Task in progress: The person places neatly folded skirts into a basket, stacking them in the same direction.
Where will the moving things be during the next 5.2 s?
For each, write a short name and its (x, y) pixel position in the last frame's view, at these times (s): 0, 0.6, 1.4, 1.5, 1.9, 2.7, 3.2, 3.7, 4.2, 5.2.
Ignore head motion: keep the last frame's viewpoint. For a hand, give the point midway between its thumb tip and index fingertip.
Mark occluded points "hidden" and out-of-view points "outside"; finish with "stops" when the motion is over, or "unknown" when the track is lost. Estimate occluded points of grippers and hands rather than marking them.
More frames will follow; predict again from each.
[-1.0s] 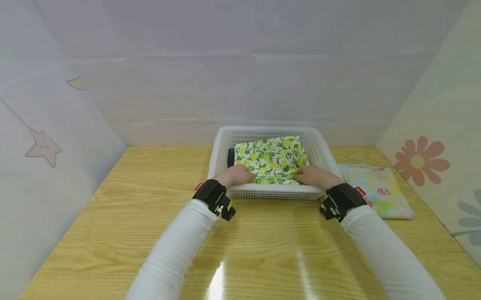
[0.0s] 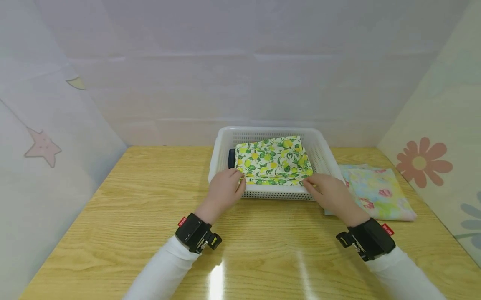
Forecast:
folded pastel floral skirt: (368, 193) (368, 193) (368, 193) (368, 193) (368, 193) (368, 193) (368, 193) (368, 193) (367, 193) (375, 214)
left hand: (249, 180) (245, 190) (236, 206) (238, 209) (234, 216) (231, 222) stops
right hand: (310, 187) (317, 195) (326, 207) (325, 209) (316, 224) (316, 230) (317, 233) (340, 199) (347, 191) (356, 214)

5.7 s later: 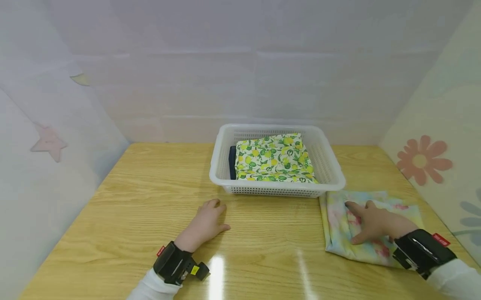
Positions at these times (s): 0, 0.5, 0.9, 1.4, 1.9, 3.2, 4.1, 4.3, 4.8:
folded pastel floral skirt: (374, 227) (369, 238) (339, 238) (318, 241) (305, 241) (274, 238) stops
right hand: (355, 222) (348, 237) (324, 244) (301, 246) (287, 245) (254, 240) (302, 228) (310, 222) (319, 214)

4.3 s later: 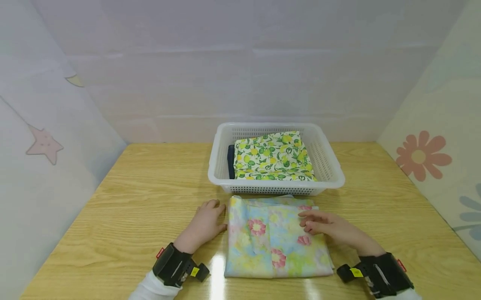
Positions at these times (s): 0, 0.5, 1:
right hand: (309, 220) (319, 212) (328, 210)

